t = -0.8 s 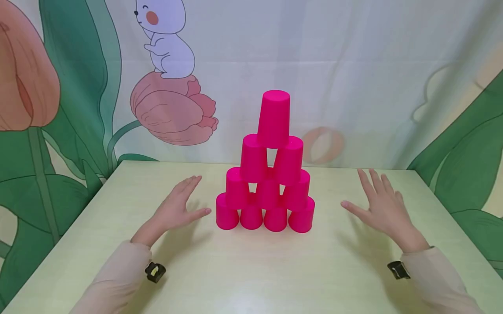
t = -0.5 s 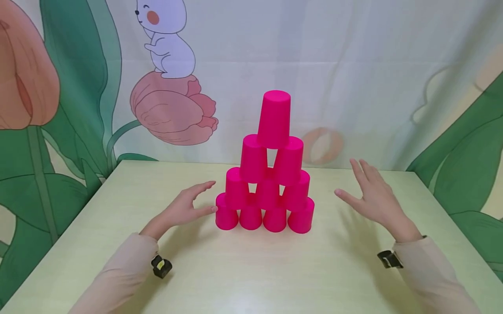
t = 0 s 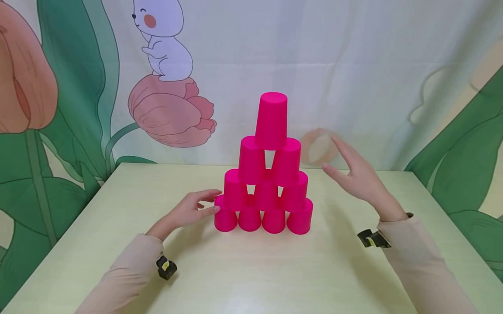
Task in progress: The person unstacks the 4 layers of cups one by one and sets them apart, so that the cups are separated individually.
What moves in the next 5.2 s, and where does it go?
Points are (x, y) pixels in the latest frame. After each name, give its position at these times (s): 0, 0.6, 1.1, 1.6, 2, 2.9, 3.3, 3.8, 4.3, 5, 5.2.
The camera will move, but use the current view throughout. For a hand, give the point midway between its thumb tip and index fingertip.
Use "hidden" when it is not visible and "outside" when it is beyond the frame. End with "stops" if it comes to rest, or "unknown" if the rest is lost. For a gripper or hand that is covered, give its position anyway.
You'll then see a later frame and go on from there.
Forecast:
pink plastic cup: (272, 121) (272, 121) (272, 121) (271, 121) (286, 115) (343, 134) (352, 148) (347, 169) (342, 182) (337, 199) (337, 201)
right hand: (320, 151) (300, 128) (278, 121) (269, 127) (283, 122) (334, 137) (342, 149) (338, 168) (333, 179) (328, 194) (328, 196)

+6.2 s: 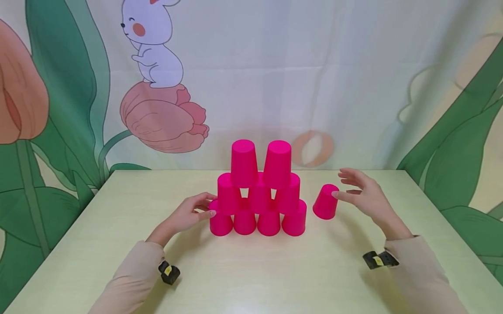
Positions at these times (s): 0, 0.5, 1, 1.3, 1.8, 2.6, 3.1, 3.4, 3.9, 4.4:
pink plastic cup: (277, 165) (277, 165) (277, 165) (277, 165) (277, 165) (303, 168) (336, 170) (350, 174) (362, 180) (359, 191)
right hand: (329, 178) (310, 170) (292, 161) (281, 160) (275, 160) (300, 163) (331, 166) (344, 169) (356, 174) (354, 185)

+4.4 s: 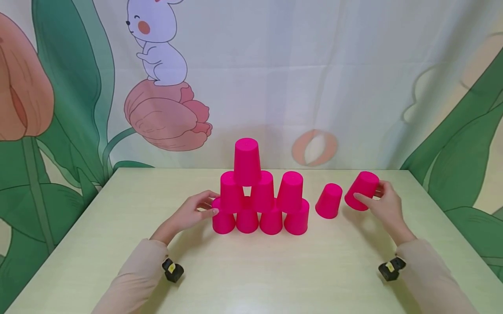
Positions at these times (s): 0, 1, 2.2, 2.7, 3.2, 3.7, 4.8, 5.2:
pink plastic cup: (362, 191) (354, 204) stops
pink plastic cup: (248, 162) (248, 162) (248, 162) (248, 162) (248, 162) (246, 161) (268, 177) (286, 182)
right hand: (357, 184) (353, 178) (300, 169) (273, 164) (251, 157) (244, 159) (265, 170) (280, 176)

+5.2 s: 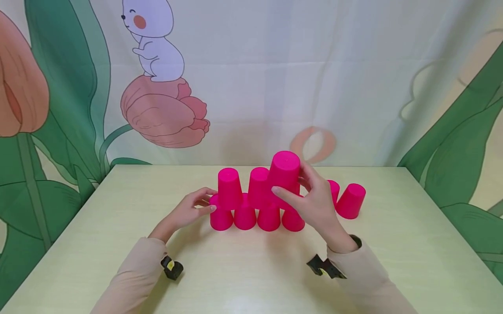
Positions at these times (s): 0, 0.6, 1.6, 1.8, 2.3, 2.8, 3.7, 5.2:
pink plastic cup: (284, 179) (312, 183) (369, 185) (377, 184) (387, 186) (391, 191) (382, 202) (377, 205)
right hand: (277, 173) (305, 178) (358, 179) (365, 178) (377, 179) (381, 184) (374, 193) (355, 180)

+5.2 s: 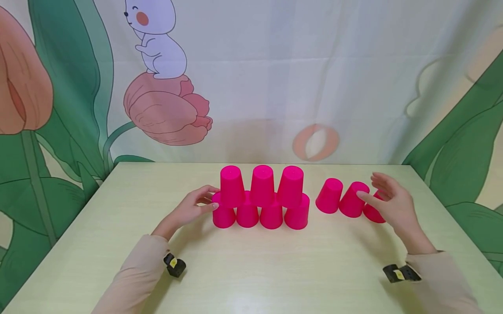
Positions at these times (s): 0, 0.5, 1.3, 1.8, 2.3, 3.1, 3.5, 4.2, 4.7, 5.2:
pink plastic cup: (290, 187) (290, 187) (290, 187) (290, 187) (294, 187) (325, 194) (337, 200) (343, 211) (340, 216) (340, 217)
right hand: (359, 179) (332, 181) (301, 179) (288, 176) (290, 177) (320, 183) (332, 189) (338, 198) (334, 205) (341, 194)

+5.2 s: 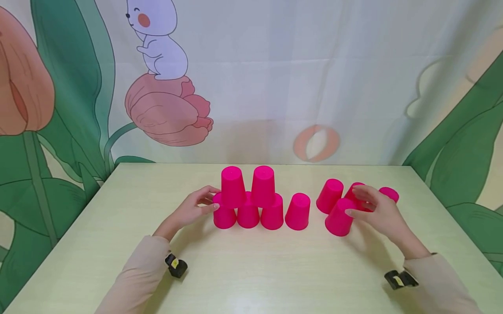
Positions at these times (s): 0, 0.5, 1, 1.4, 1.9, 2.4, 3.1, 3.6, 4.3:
pink plastic cup: (263, 187) (263, 187) (263, 187) (263, 187) (263, 187) (263, 187) (268, 188) (282, 188) (315, 187)
right hand: (341, 194) (329, 186) (308, 185) (292, 180) (276, 173) (262, 173) (266, 175) (282, 176) (315, 175)

